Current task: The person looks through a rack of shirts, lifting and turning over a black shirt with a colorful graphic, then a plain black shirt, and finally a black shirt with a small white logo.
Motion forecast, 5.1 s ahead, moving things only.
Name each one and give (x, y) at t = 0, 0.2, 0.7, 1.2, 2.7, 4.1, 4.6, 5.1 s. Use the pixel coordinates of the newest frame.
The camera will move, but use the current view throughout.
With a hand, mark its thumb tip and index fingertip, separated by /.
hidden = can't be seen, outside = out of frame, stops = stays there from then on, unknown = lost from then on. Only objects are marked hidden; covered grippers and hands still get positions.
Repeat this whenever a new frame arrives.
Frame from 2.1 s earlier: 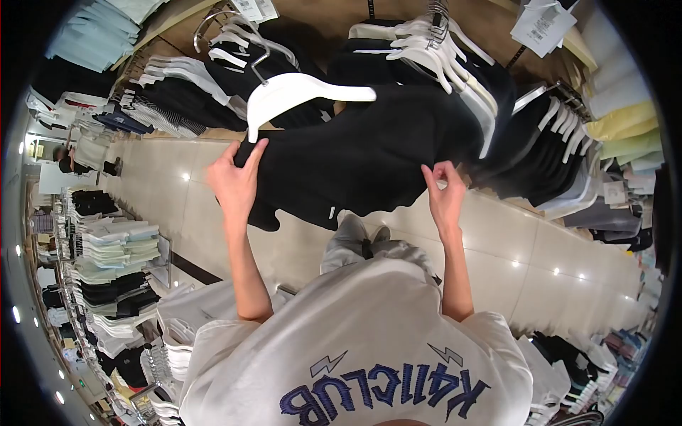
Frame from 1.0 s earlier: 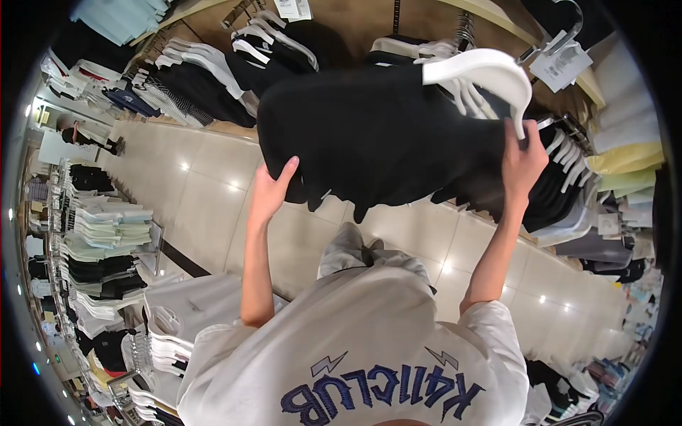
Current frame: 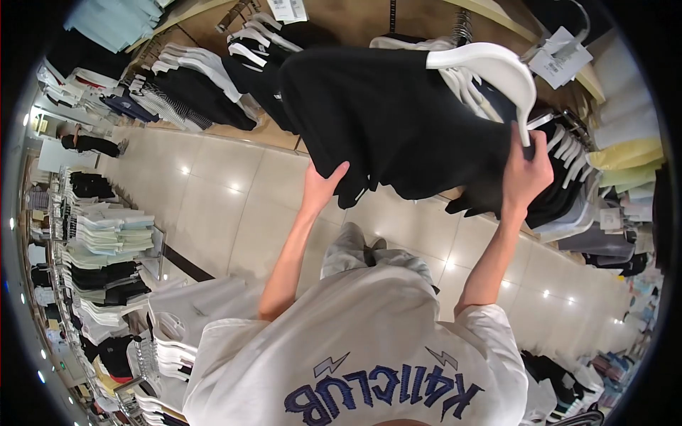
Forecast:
plain black T-shirt on a white hanger: (400, 126) (401, 129) (412, 124) (396, 131) (468, 219) (489, 230) (494, 234) (488, 239)
left hand: (346, 164)/(338, 154) (351, 169)/(345, 159) (334, 174)/(340, 167) (305, 180)/(331, 171) (374, 201)/(365, 191) (372, 209)/(371, 199) (416, 220)/(412, 190) (398, 218)/(396, 211)
right hand: (516, 127)/(526, 137) (512, 132)/(522, 143) (520, 141)/(522, 149) (509, 145)/(510, 152) (437, 113)/(436, 144) (511, 120)/(492, 149) (495, 116)/(479, 150) (506, 116)/(488, 145)

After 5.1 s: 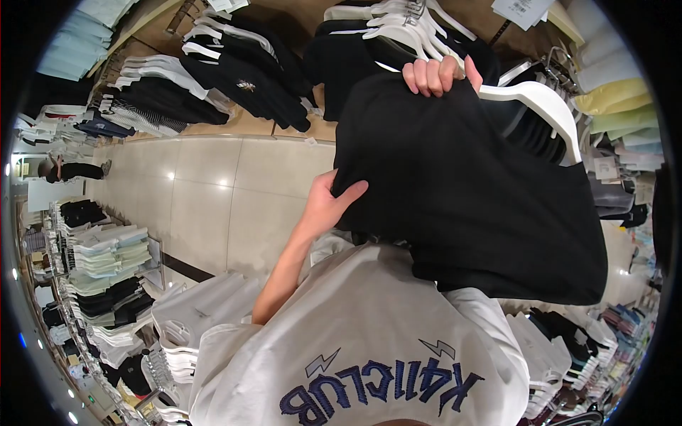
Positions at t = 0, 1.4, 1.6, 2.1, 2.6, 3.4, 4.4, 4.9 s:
plain black T-shirt on a white hanger: (469, 197) (456, 200) (465, 202) (473, 217) (464, 199) (463, 195) (426, 137) (338, 108)
left hand: (365, 186)/(364, 180) (296, 151)/(297, 148) (336, 176)/(324, 164) (401, 226)/(384, 185) (349, 178)/(354, 178) (372, 182)/(369, 180) (329, 119)/(342, 120) (284, 134)/(304, 128)
right hand: (468, 57)/(452, 92) (455, 66)/(424, 94) (450, 58)/(419, 85) (421, 62)/(401, 94) (395, 72)/(384, 105) (395, 93)/(380, 120) (403, 128)/(390, 154) (412, 110)/(415, 134)

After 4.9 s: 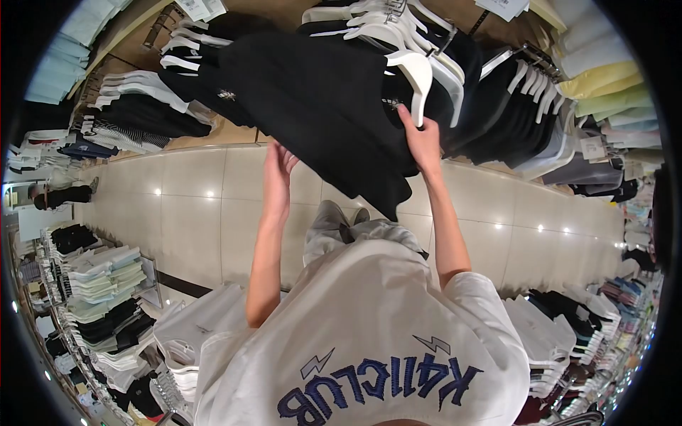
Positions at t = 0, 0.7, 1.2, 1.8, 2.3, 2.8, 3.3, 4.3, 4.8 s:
plain black T-shirt on a white hanger: (325, 112) (372, 121) (388, 130) (385, 123) (384, 127) (373, 144) (342, 166) (318, 160) (280, 139)
left hand: (273, 142)/(292, 135) (274, 145)/(275, 141) (269, 155)/(270, 151) (272, 158)/(266, 151) (256, 163)/(264, 160) (254, 168)/(241, 163) (297, 137)/(273, 135) (187, 137)/(180, 142) (119, 159)/(139, 166)
right hand: (400, 108)/(404, 131) (475, 104)/(486, 128) (494, 108)/(506, 134) (506, 108)/(517, 134) (498, 112)/(511, 139) (474, 116)/(487, 127) (385, 121)/(412, 128) (381, 184)/(392, 167) (369, 192)/(373, 192)

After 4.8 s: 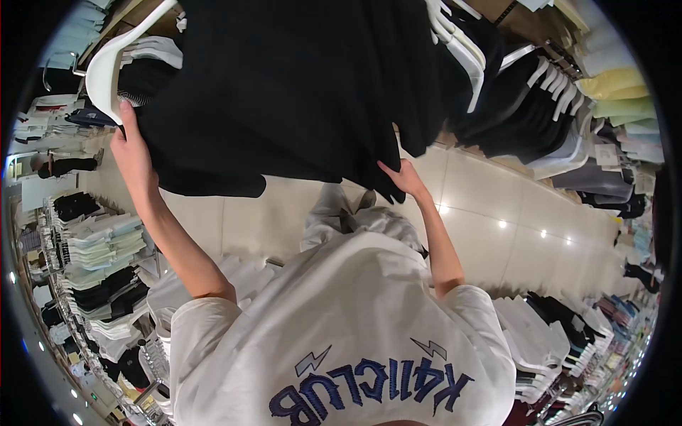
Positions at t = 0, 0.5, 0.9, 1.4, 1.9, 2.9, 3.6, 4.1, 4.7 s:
plain black T-shirt on a white hanger: (293, 96) (275, 120) (285, 124) (285, 106) (290, 95) (308, 88) (314, 85) (313, 95) (319, 122)
left hand: (125, 102)/(145, 114) (134, 123)/(155, 132) (136, 126)/(161, 127) (116, 118)/(148, 111) (117, 108)/(149, 101) (132, 87)/(162, 81) (141, 56)/(159, 59) (255, 61)/(231, 74) (266, 97)/(247, 99)
right hand: (380, 164)/(384, 165) (406, 145)/(388, 149) (406, 155)/(394, 152) (418, 156)/(412, 149) (411, 159)/(406, 148) (396, 149)/(397, 139) (403, 150)/(407, 147) (442, 86)/(465, 64) (422, 96)/(432, 83)

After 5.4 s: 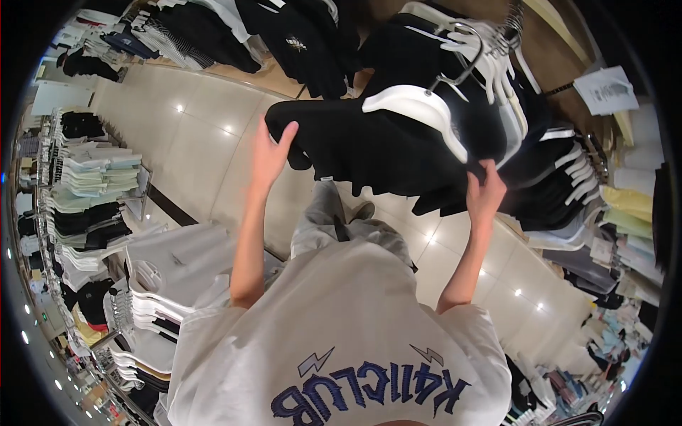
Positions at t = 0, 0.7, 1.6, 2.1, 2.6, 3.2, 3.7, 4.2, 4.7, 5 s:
plain black T-shirt on a white hanger: (373, 154) (317, 94) (275, 35) (268, 24) (270, 21) (275, 25) (321, 34) stops
black T-shirt with a colorful graphic on a white hanger: (432, 75) (432, 75) (432, 75) (432, 75) (432, 75) (432, 75) (432, 75) (424, 92) (430, 112) (435, 124)
left hand: (298, 125)/(282, 113) (253, 85)/(242, 82) outside outside outside (272, 9)/outside (355, 57)/(357, 59) (484, 123)/(482, 122) (473, 119)/(467, 107) (423, 81)/(405, 53)
right hand: (470, 168)/(480, 167) (379, 85)/(389, 81) (307, 21)/(316, 12) (305, 7)/outside (299, 8)/(310, 4) (296, 20)/(307, 14) (397, 84)/(402, 77) (493, 132)/(506, 127) (490, 132)/(498, 138) (511, 156)/(523, 156)

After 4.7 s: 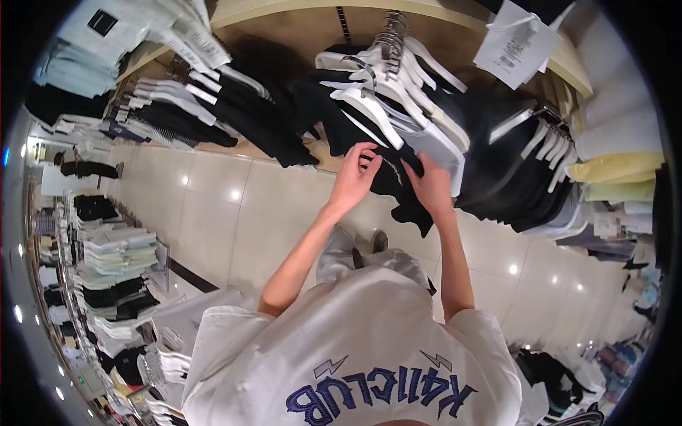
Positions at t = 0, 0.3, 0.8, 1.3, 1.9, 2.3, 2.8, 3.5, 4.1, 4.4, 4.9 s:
black T-shirt with a colorful graphic on a white hanger: (368, 154) (371, 167) (361, 187) (355, 197) (333, 179) (338, 178) (331, 155) (328, 153) (331, 161) (332, 175) (321, 196)
left hand: (379, 160)/(374, 149) (301, 157)/(275, 141) (296, 173)/(274, 158) (283, 183)/(251, 184) (199, 187)/(189, 198) (191, 189)/(182, 198) (183, 181)/(174, 181) (199, 182)/(196, 190) (211, 195)/(212, 203) (230, 216)/(242, 218) (236, 243)/(247, 227)
right hand: (406, 164)/(419, 165) (427, 184)/(440, 179) (434, 201)/(447, 191) (427, 196)/(438, 182) (387, 211)/(396, 195) (387, 212)/(402, 195) (397, 211)/(408, 195) (396, 208)/(398, 191) (403, 198)/(407, 186) (419, 188)/(420, 176) (396, 190)/(402, 194)

